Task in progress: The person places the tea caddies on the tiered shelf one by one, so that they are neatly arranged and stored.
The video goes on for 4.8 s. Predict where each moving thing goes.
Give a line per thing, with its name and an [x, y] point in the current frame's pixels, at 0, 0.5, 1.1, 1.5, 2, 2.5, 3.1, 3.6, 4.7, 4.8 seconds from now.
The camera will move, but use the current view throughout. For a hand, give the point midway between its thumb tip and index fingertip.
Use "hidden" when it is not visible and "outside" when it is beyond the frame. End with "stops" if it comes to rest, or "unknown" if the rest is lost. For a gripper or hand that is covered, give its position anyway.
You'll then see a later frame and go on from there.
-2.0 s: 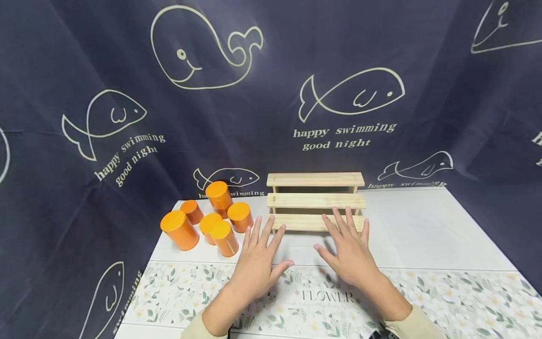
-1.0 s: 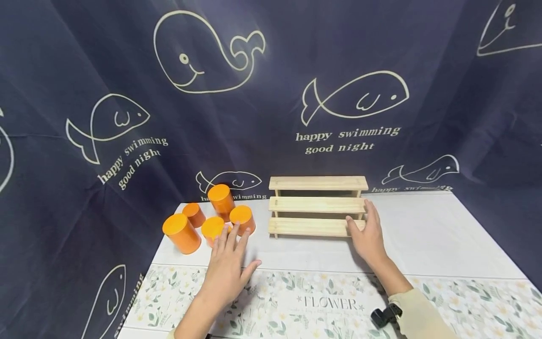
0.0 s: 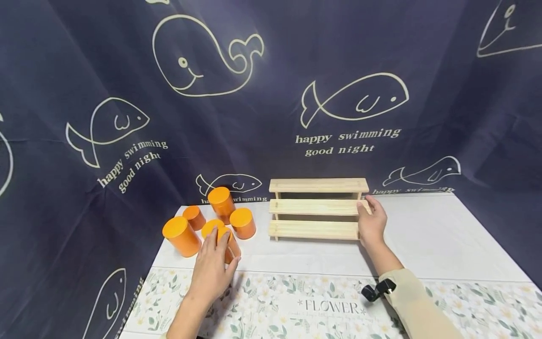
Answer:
tall slim orange tea caddy: [230, 247] [230, 246] [231, 247] [234, 245] [233, 238] [229, 230] [236, 228] [248, 222] [275, 204] [275, 203]
left hand: [238, 246] [236, 245] [233, 240] [236, 237] [230, 228] [215, 216] [229, 206] [244, 201] [271, 193] [272, 193]

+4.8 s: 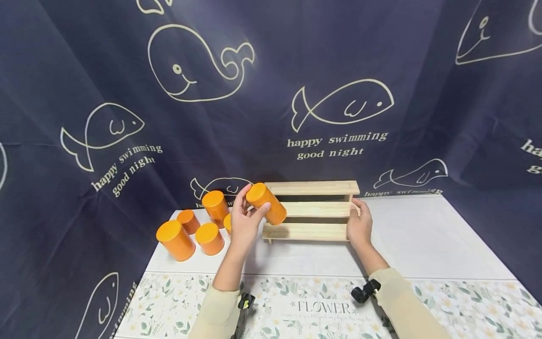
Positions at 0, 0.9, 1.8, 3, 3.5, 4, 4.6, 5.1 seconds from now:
tall slim orange tea caddy: [267, 204] [266, 192] [271, 187] [278, 176] stops
left hand: [264, 195] [267, 189] [274, 181] [284, 182] stops

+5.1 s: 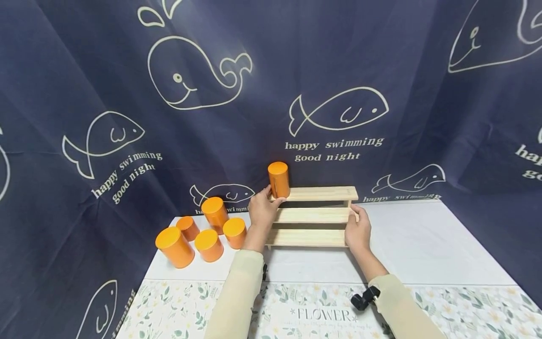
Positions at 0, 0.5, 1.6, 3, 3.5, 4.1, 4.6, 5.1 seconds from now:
short wide orange tea caddy: [235, 233] [235, 233] [235, 233] [235, 233] [241, 232] [241, 232] [244, 228] [244, 224]
left hand: [283, 191] [282, 192] [278, 193] [252, 216] [244, 224] [243, 229] [246, 222] [247, 216]

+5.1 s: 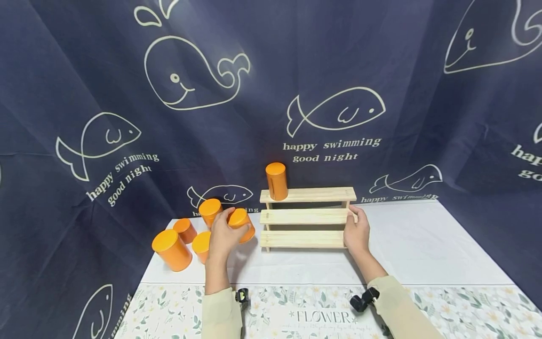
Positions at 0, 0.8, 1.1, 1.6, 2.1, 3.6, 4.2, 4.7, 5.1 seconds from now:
short wide orange tea caddy: [242, 225] [245, 221] [247, 220] [252, 219] [259, 217] [280, 213] [290, 212] [295, 211] [298, 207]
left hand: [245, 217] [249, 212] [251, 213] [258, 214] [264, 212] [286, 212] [296, 211] [301, 210] [305, 208]

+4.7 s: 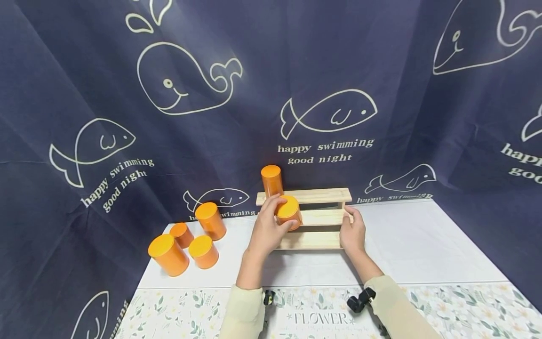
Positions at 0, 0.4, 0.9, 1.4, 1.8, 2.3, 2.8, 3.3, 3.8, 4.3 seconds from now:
short wide orange tea caddy: [289, 213] [292, 209] [295, 206] [297, 204] [299, 201] [301, 197] [302, 195] [303, 191] stops
left hand: [297, 212] [301, 210] [303, 208] [306, 205] [308, 201] [309, 196] [310, 192] stops

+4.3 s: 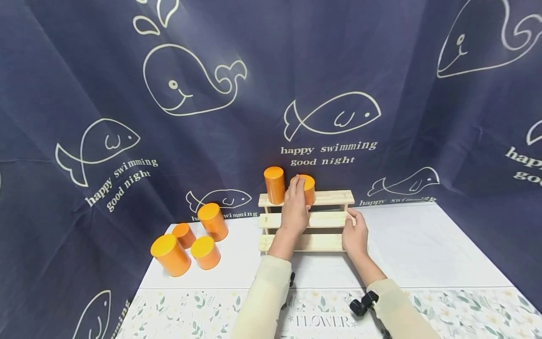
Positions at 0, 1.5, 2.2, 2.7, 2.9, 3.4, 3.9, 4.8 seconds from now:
left hand: [311, 192] [307, 187] [313, 185] [316, 191] [316, 193] [317, 200] [304, 204] [276, 204]

